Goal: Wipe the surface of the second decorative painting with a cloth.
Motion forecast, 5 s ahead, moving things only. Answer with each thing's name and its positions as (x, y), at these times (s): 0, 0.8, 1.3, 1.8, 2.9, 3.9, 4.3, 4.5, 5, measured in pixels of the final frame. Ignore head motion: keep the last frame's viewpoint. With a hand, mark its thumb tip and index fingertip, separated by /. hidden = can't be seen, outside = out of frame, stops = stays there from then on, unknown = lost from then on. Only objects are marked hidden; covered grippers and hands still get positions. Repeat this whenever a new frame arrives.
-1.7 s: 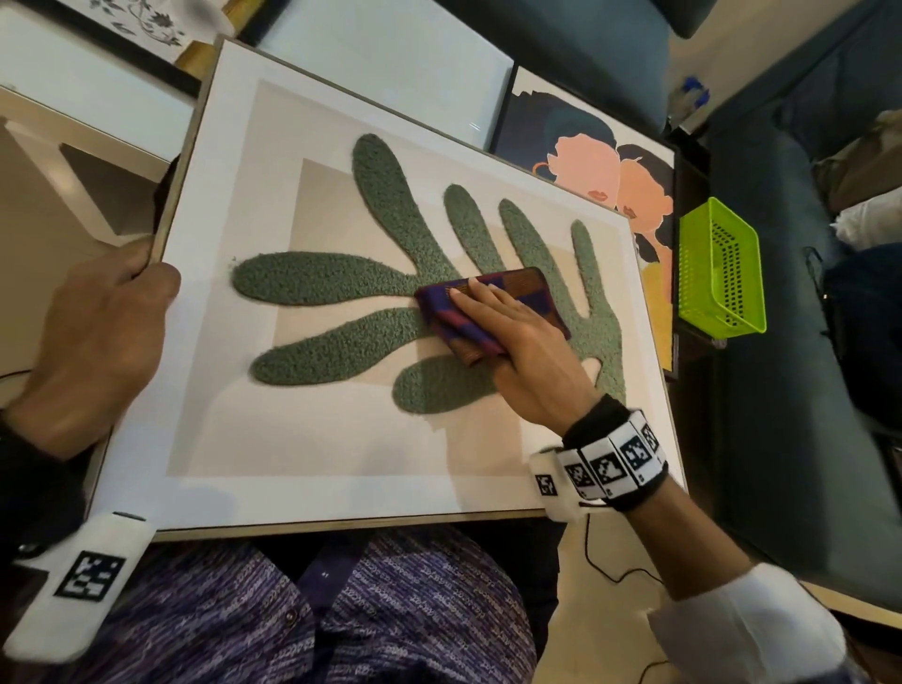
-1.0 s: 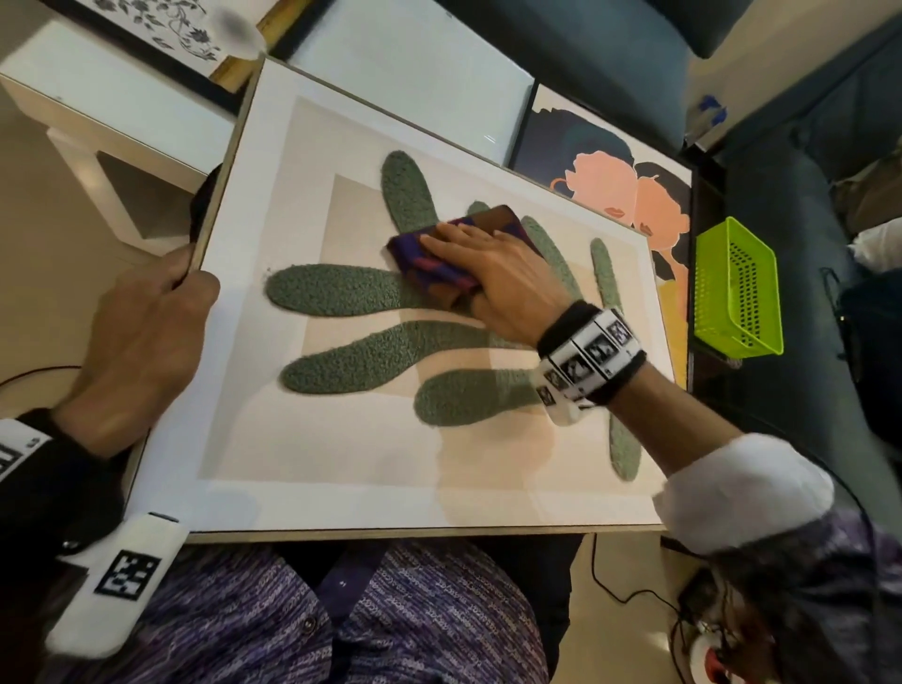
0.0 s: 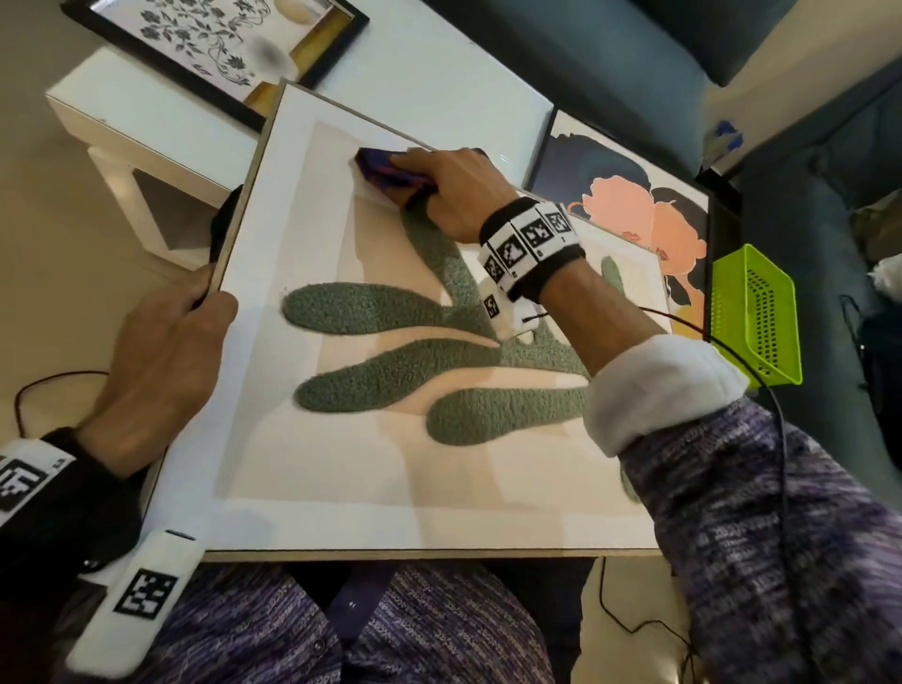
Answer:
purple checkered cloth: (409, 172) (465, 333) (488, 350) (458, 332) (558, 380) (509, 376) (393, 402) (503, 369) (352, 424)
left hand: (218, 301)/(241, 310) (225, 302)/(241, 320) (231, 305)/(259, 328) (228, 303)/(262, 324) (228, 304)/(280, 321) (227, 307)/(275, 328) (225, 307)/(269, 330) (226, 304)/(251, 323) (224, 304)/(264, 311)
right hand: (398, 192)/(396, 168) (464, 378)/(420, 314) (473, 397)/(445, 325) (459, 379)/(416, 310) (552, 432)/(528, 355) (515, 432)/(474, 357) (418, 458)/(357, 383) (497, 413)/(467, 346) (366, 486)/(304, 409)

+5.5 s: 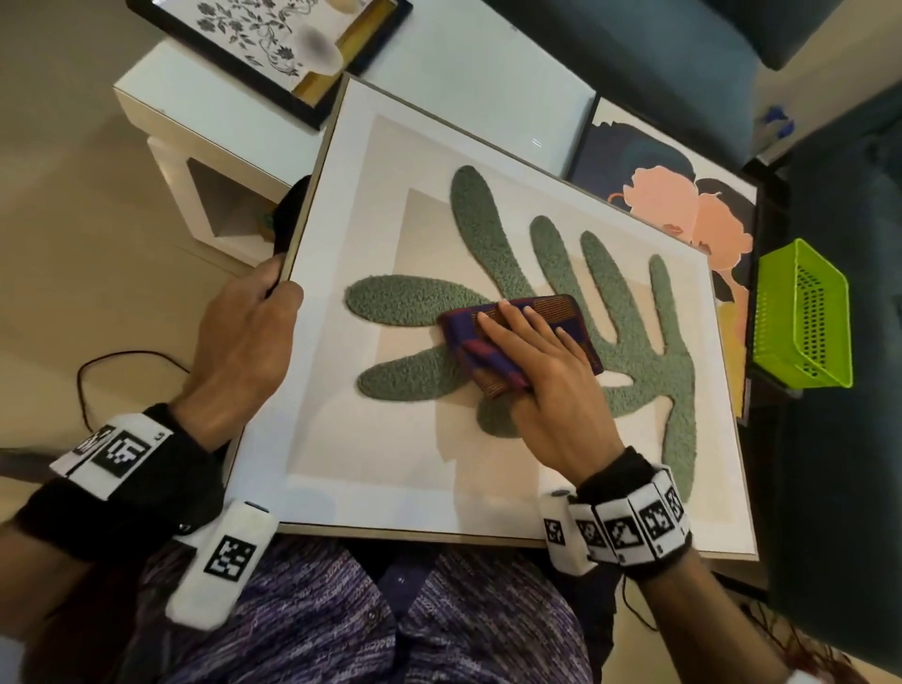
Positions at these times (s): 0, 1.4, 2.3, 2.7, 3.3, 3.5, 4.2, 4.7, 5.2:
green leaf painting: (517, 333) (500, 317) (510, 326) (534, 345) (533, 347) (529, 343) (515, 340) (519, 342) (523, 344)
purple checkered cloth: (519, 341) (346, 196) (487, 147) (620, 229) (676, 249) (688, 270) (723, 420) (664, 487) (571, 595)
left hand: (287, 291)/(304, 313) (283, 285)/(301, 300) (285, 284)/(332, 273) (303, 283)/(338, 300) (301, 293)/(327, 314) (301, 290)/(328, 316) (288, 289)/(287, 309) unknown
right hand: (511, 379)/(482, 314) (364, 246)/(300, 185) (465, 170)/(465, 122) (607, 243)/(614, 219) (665, 255)/(675, 257) (679, 269)/(689, 284) (723, 440)/(716, 421) unknown

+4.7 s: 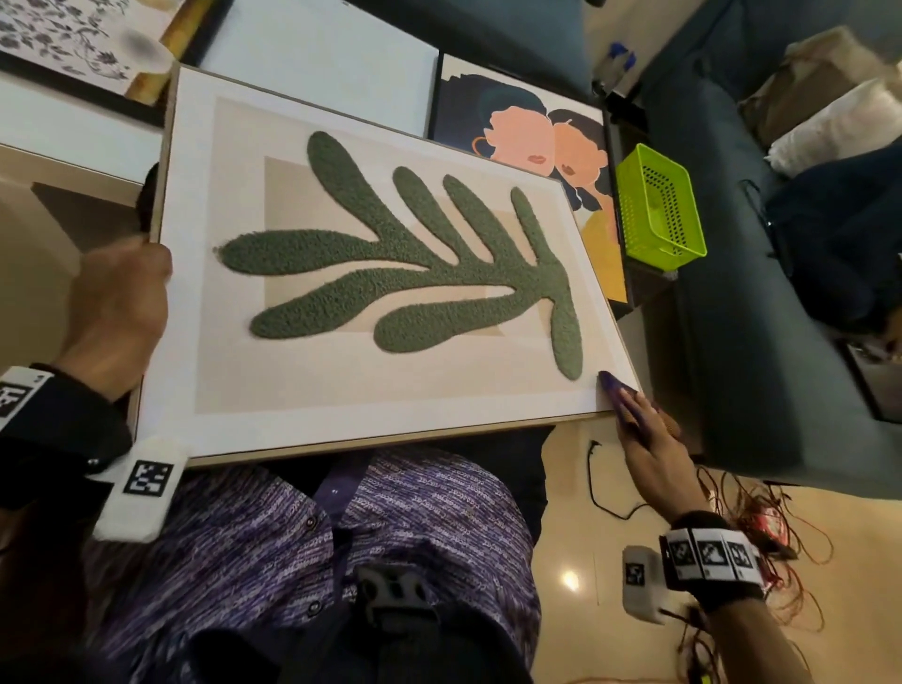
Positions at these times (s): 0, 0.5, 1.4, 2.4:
green leaf painting: (398, 269) (399, 268) (387, 268) (353, 264)
purple checkered cloth: (551, 356) (478, 450) (218, 449) (143, 245)

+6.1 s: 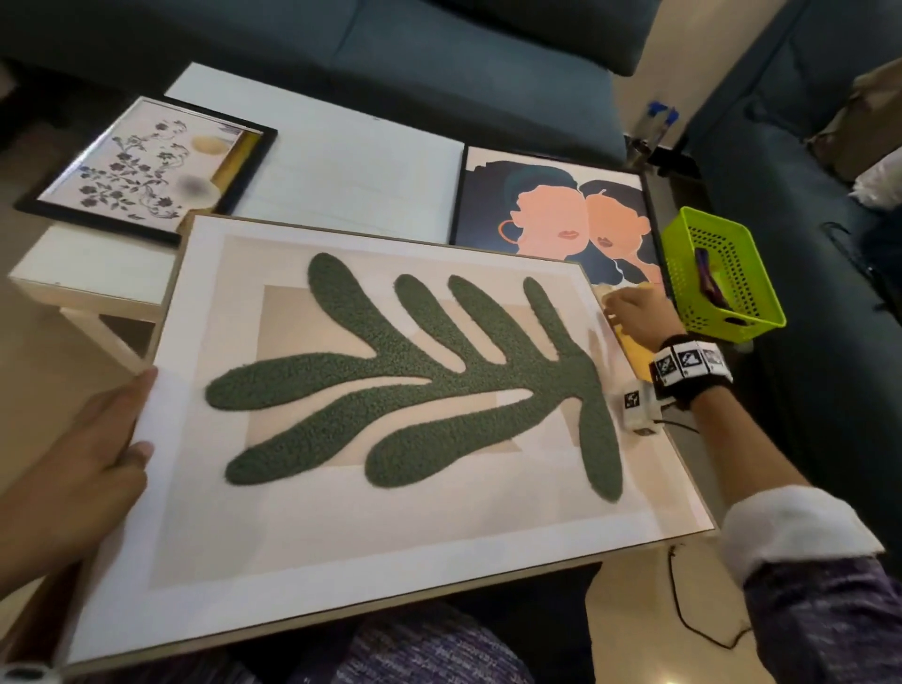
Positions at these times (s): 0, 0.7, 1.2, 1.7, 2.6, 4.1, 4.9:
green leaf painting: (402, 384) (404, 379) (412, 314) (420, 221) (375, 194) (313, 214) (308, 217)
left hand: (141, 445)/(137, 382) (139, 466)/(142, 404) unknown
right hand: (603, 301)/(603, 312) (604, 345)/(604, 352) (613, 329)/(617, 342) (616, 298)/(615, 306) (516, 278)/(506, 281) (287, 310)/(307, 323) (291, 318)/(300, 340)

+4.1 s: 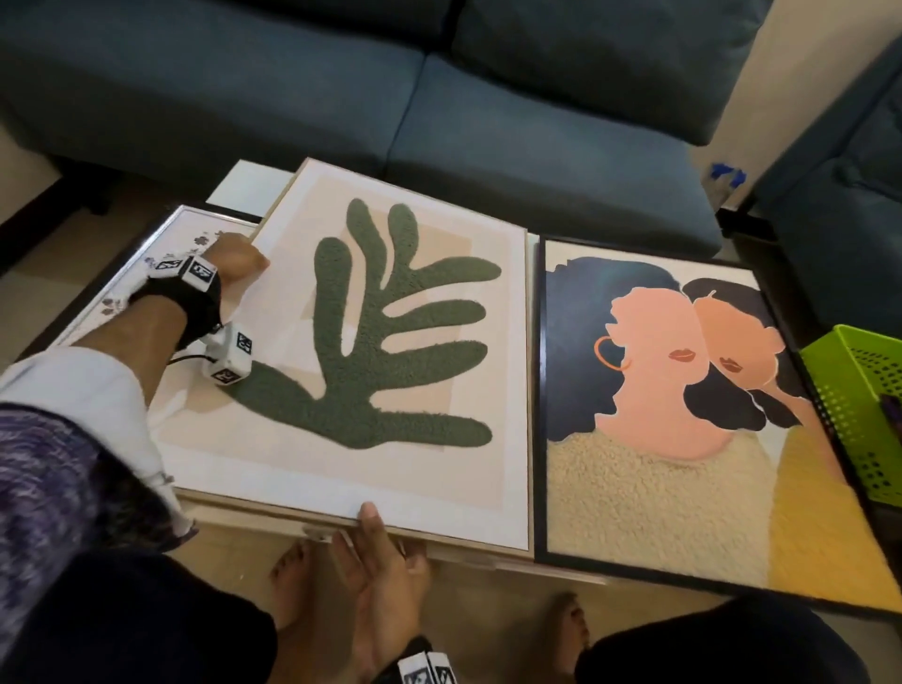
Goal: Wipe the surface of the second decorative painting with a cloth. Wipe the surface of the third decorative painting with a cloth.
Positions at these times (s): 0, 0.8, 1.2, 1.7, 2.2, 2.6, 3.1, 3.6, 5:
black-framed painting of two women: (684, 395) (684, 395) (684, 395) (684, 395) (684, 395) (697, 410) (684, 410) (689, 406) (585, 418)
left hand: (266, 264)/(248, 261) (270, 290)/(247, 282) (350, 331)/(337, 315) (598, 467)/(579, 460) (615, 442)/(581, 431) (609, 434)/(568, 406) (605, 415)/(546, 392) (621, 390)/(560, 387) (367, 439)/(423, 447)
right hand: (346, 518)/(370, 523) (350, 522)/(359, 549) (456, 531)/(440, 545) (718, 518)/(698, 519) (892, 532)/(892, 526) (867, 506)/(847, 521) (869, 504)/(851, 524) (874, 502)/(846, 525) outside/(893, 377)

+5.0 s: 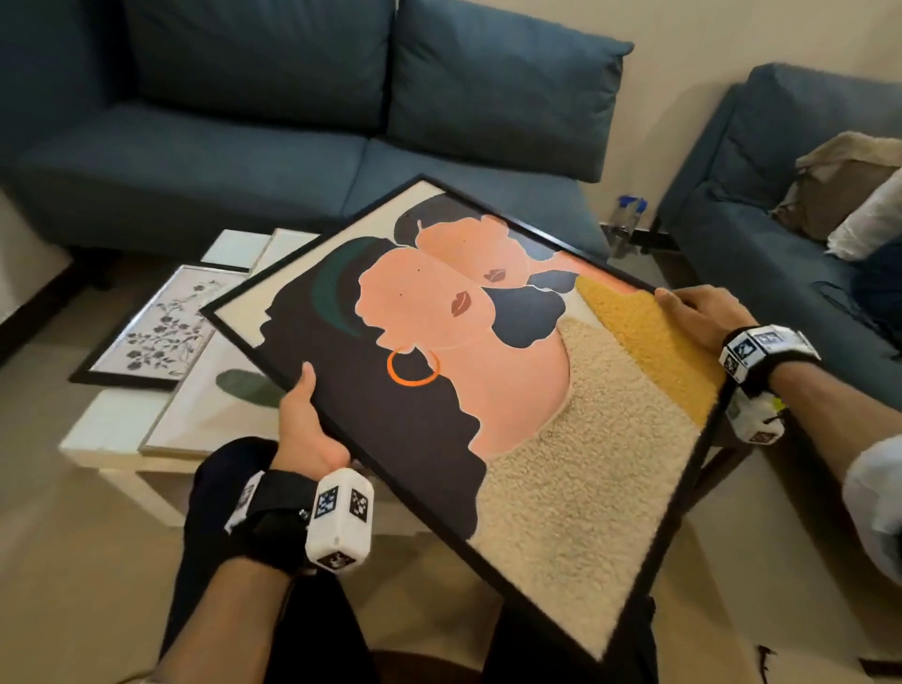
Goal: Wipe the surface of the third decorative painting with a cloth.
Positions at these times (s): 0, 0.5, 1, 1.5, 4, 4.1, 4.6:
purple checkered cloth: (724, 362) (724, 362) (724, 362) (724, 362) (769, 321) (753, 335) (538, 600)
black-framed painting of two women: (472, 360) (433, 434) (415, 485) (414, 488) (420, 485) (416, 486) (409, 487)
left hand: (314, 358)/(348, 362) (303, 536)/(306, 532) (302, 627)/(304, 626) (337, 645)/(329, 617) (447, 634)/(435, 603) (438, 644)/(423, 607) (377, 665)/(383, 641)
right hand: (656, 290)/(661, 308) (592, 339)/(597, 346) (570, 369)/(577, 377) (561, 387)/(559, 379) (809, 306)/(809, 319) (794, 320)/(783, 322) (544, 641)/(541, 611)

